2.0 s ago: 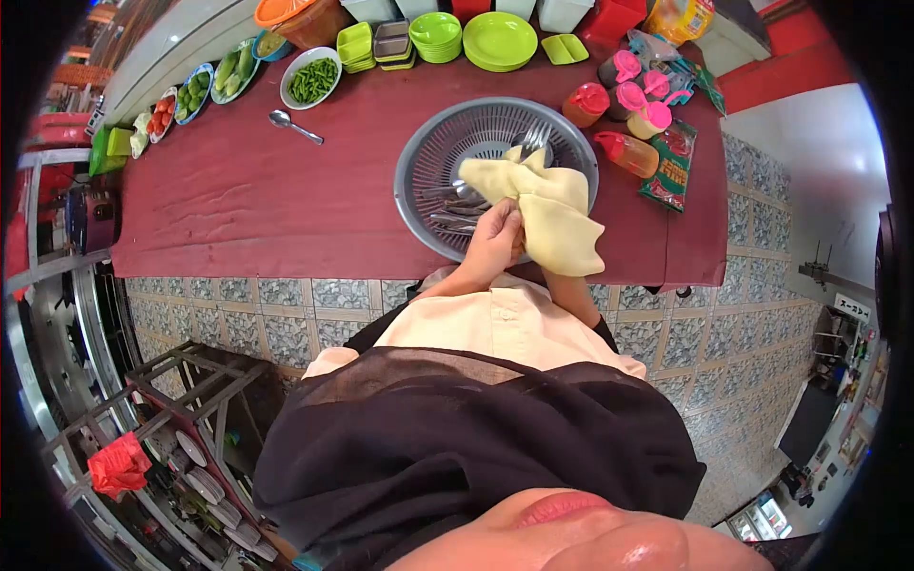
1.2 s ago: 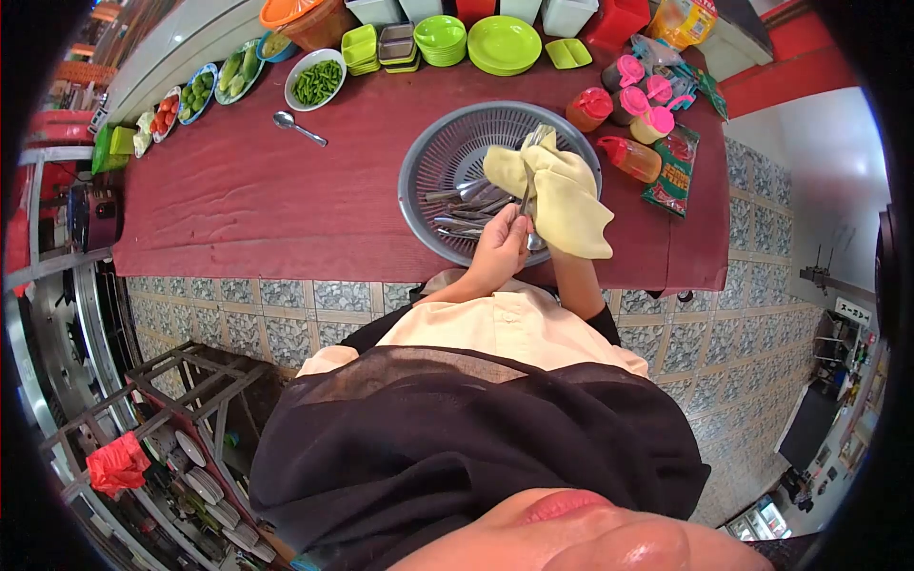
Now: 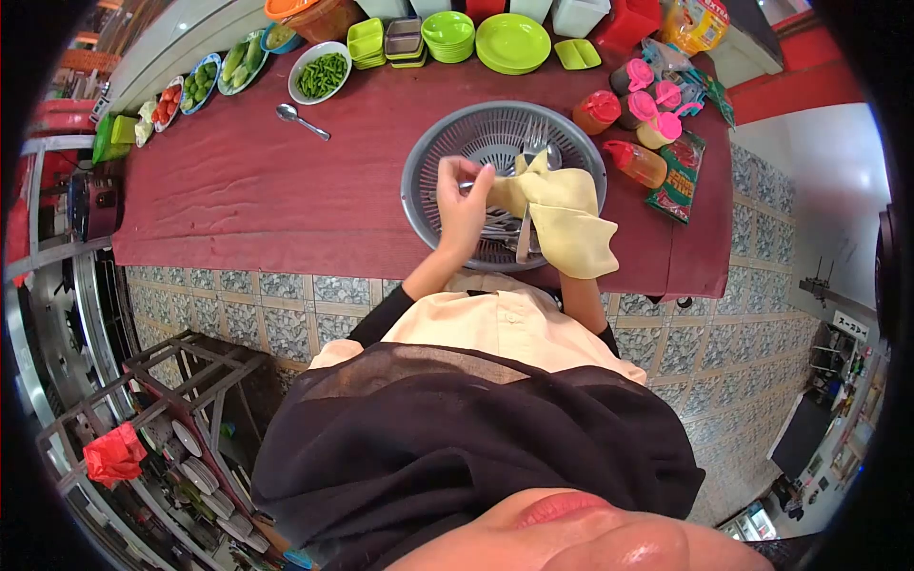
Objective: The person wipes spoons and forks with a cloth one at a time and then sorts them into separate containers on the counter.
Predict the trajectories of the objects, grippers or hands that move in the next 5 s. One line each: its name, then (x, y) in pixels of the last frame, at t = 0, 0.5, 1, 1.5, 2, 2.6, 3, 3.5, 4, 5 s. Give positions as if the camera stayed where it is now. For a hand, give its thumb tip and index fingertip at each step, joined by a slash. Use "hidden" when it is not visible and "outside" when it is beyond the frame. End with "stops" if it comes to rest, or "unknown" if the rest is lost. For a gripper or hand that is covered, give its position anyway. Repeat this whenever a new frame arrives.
yellow cloth: (563, 214) (544, 210) (560, 210) (576, 208) (585, 183) (621, 191) (606, 210) (575, 215) (557, 209) (569, 190)
metal fork: (530, 196) (493, 116) hidden hidden hidden hidden hidden hidden hidden hidden
metal fork: hidden hidden hidden hidden hidden hidden hidden (516, 170) (530, 188) (544, 191)
left hand: (495, 169)/(484, 172) (490, 84)/(488, 90) outside outside outside (518, 153)/(518, 148) (499, 204)/(497, 197) (514, 185)/(513, 191) (532, 210)/(534, 221) (542, 214)/(543, 233)
right hand: (532, 210)/(534, 190) (523, 214)/(536, 190) (539, 212)/(548, 194) (552, 204)/(559, 195) (567, 165)/(566, 170) (611, 180)/(613, 175) (598, 200)/(606, 186) (561, 214)/(569, 192) (571, 206)/(554, 190) (569, 189)/(558, 174)

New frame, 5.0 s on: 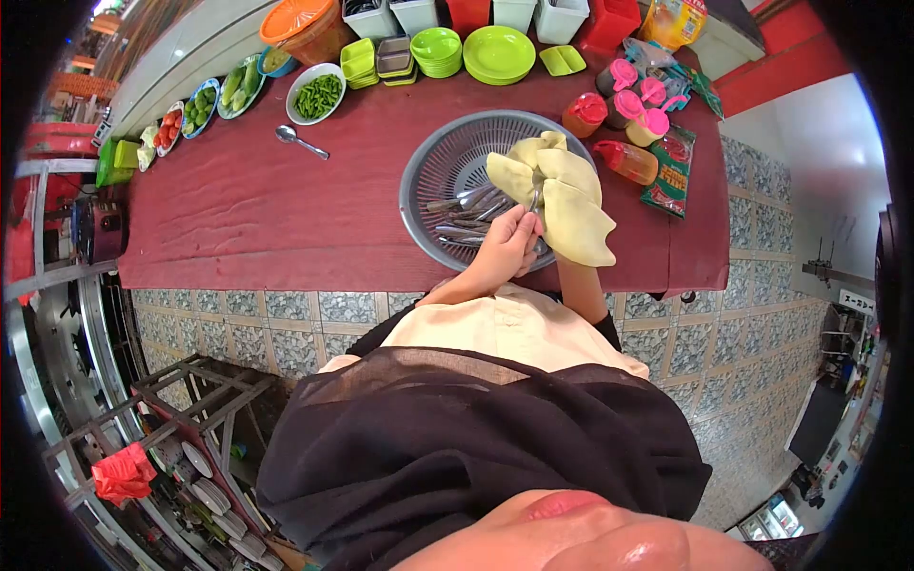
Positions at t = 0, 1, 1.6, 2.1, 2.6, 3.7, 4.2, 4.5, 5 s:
yellow cloth: (563, 193) (572, 197) (546, 226) (555, 218) (568, 207) (608, 215) (557, 216) (560, 201) (568, 195)
metal fork: (537, 194) (528, 183) (488, 181) (433, 48) hidden hidden hidden hidden hidden
metal fork: hidden hidden hidden hidden hidden hidden (529, 176) (534, 197) (534, 201)
left hand: (534, 214)/(537, 232) (526, 206)/(529, 227) (496, 159)/(493, 159) (393, 25)/(395, 29) outside (501, 208)/(497, 201) (526, 188)/(521, 199) (521, 213)/(529, 227) (519, 225)/(522, 242)
right hand: (562, 192)/(551, 178) (572, 199)/(557, 187) (532, 216)/(533, 197) (540, 214)/(541, 202) (556, 204)/(555, 197) (617, 228)/(614, 202) (542, 207)/(540, 189) (550, 192)/(540, 188) (556, 171)/(544, 168)

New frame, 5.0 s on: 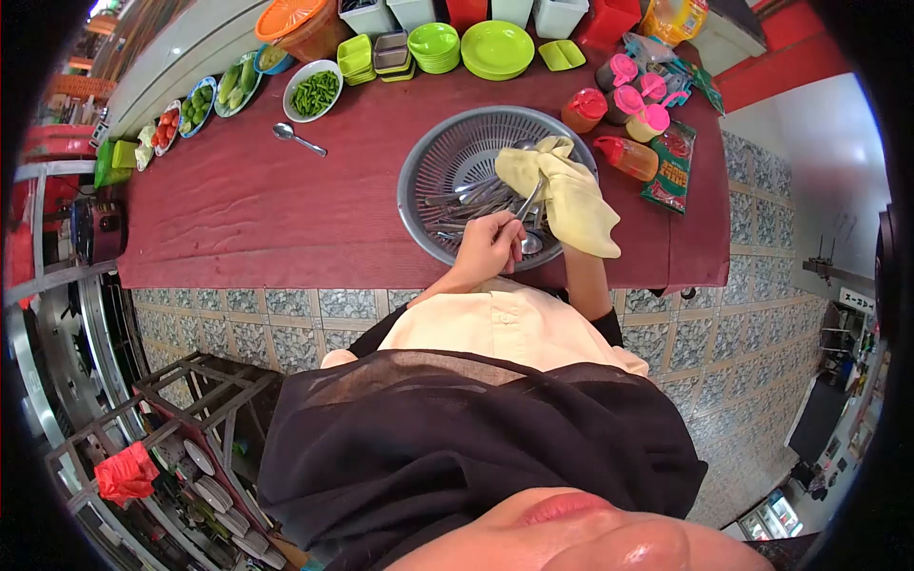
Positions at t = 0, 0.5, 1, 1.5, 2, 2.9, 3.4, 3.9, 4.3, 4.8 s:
yellow cloth: (567, 193) (547, 208) (570, 184) (542, 213) (560, 198) (559, 190) (573, 185) (603, 187) (603, 207) (551, 210)
metal fork: (533, 198) (527, 181) (538, 194) (487, 167) outside hidden hidden hidden hidden hidden
left hand: (517, 223)/(521, 239) (517, 208)/(523, 225) (526, 216)/(530, 235) (491, 143)/(489, 154) outside outside outside (504, 183)/(500, 171) (486, 190)/(485, 183) (522, 199)/(524, 213)
right hand: (555, 168)/(543, 165) (532, 195)/(523, 187) (550, 159)/(540, 160) (513, 193)/(509, 186) (544, 190)/(541, 184) (549, 189)/(549, 179) (565, 180)/(565, 170) (600, 168)/(594, 169) (592, 203)/(595, 184) (533, 206)/(537, 186)

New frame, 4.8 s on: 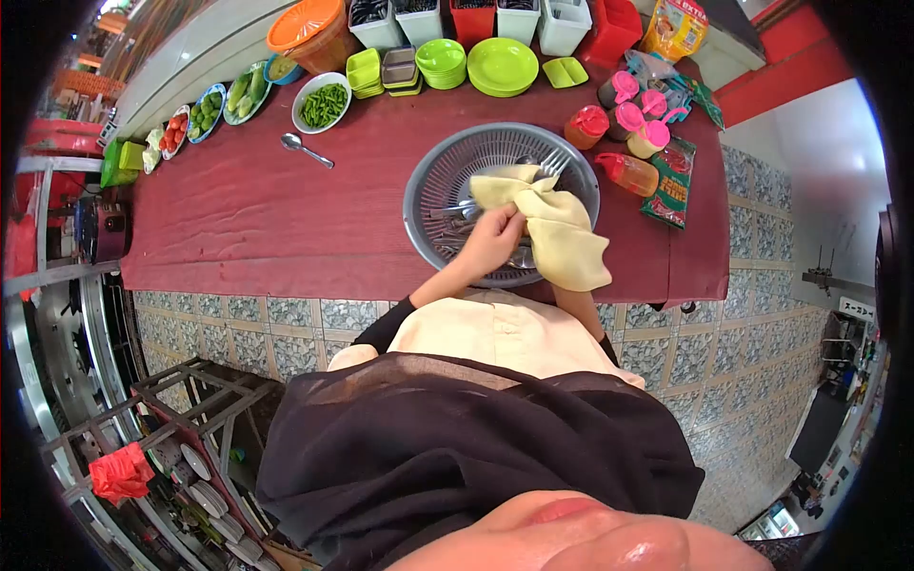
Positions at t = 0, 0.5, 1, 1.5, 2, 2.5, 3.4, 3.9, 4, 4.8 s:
yellow cloth: (553, 226) (552, 209) (572, 196) (558, 221) (578, 212) (548, 222) (569, 204) (560, 203) (556, 209) (558, 216)
metal fork: (528, 193) (523, 206) (540, 206) (538, 207) (550, 202) (537, 190) (541, 198) (535, 196) (531, 197) (529, 189)
left hand: (525, 214)/(527, 228) (518, 219)/(520, 234) (532, 239)/(531, 255) (530, 230)/(533, 248) (539, 239)/(539, 256) (532, 216)/(537, 237) (534, 225)/(535, 244) (533, 230)/(534, 248) (529, 225)/(531, 244) (522, 212)/(523, 233)
right hand: (535, 221)/(539, 201) (517, 215)/(508, 192) (563, 184)/(567, 162) (530, 237)/(540, 221) (546, 214)/(562, 195) (538, 225)/(547, 203) (552, 204)/(558, 182) (550, 211)/(555, 189) (542, 222)/(547, 199) (554, 229)/(543, 210)

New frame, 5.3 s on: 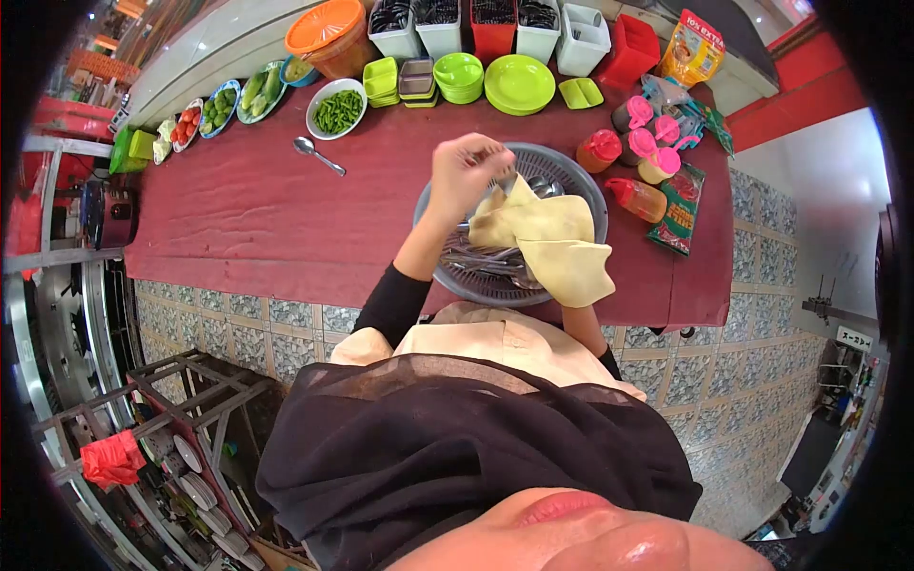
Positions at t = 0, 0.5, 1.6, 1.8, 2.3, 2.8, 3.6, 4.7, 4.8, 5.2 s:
yellow cloth: (553, 237) (572, 231) (586, 226) (573, 217) (574, 225) (621, 246) (602, 250) (578, 218) (595, 210) (558, 225)
metal fork: (498, 176) outside hidden hidden hidden hidden hidden hidden hidden hidden
metal fork: hidden hidden hidden hidden hidden hidden (504, 201) (547, 238) (547, 251) (540, 220)
left hand: (508, 156)/(506, 159) outside outside outside outside (510, 231)/(509, 222) (507, 205)/(505, 206) (544, 261)/(544, 275) (548, 269)/(546, 282) (536, 233)/(539, 244)
right hand: (531, 244)/(540, 222) (557, 238)/(561, 225) (571, 218)/(569, 214) (557, 217)/(555, 211) (560, 222)/(560, 214) (605, 245)/(619, 224) (586, 235)/(585, 227) (567, 216)/(586, 192) (580, 210)/(600, 186) (568, 236)/(554, 224)

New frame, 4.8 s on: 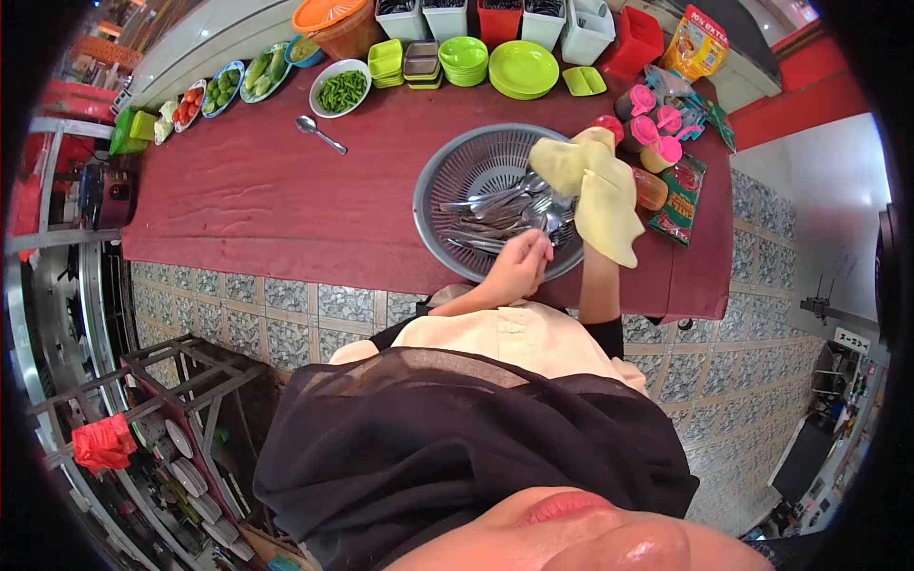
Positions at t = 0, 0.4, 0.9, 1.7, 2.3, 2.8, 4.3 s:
yellow cloth: (597, 190) (558, 207) (551, 228) (576, 202) (571, 194) (587, 192) (618, 234)
metal fork: (548, 226) (541, 199) (506, 155) hidden hidden hidden hidden
left hand: (549, 244)/(547, 257) (537, 207)/(541, 219) (505, 144)/(506, 139) outside outside outside (525, 225)/(525, 211)
right hand: (582, 189)/(602, 166) (569, 219)/(554, 205) (551, 217)/(542, 204) (563, 203)/(574, 184) (565, 197)/(573, 182) (574, 194)/(580, 183) (615, 220)/(614, 217)

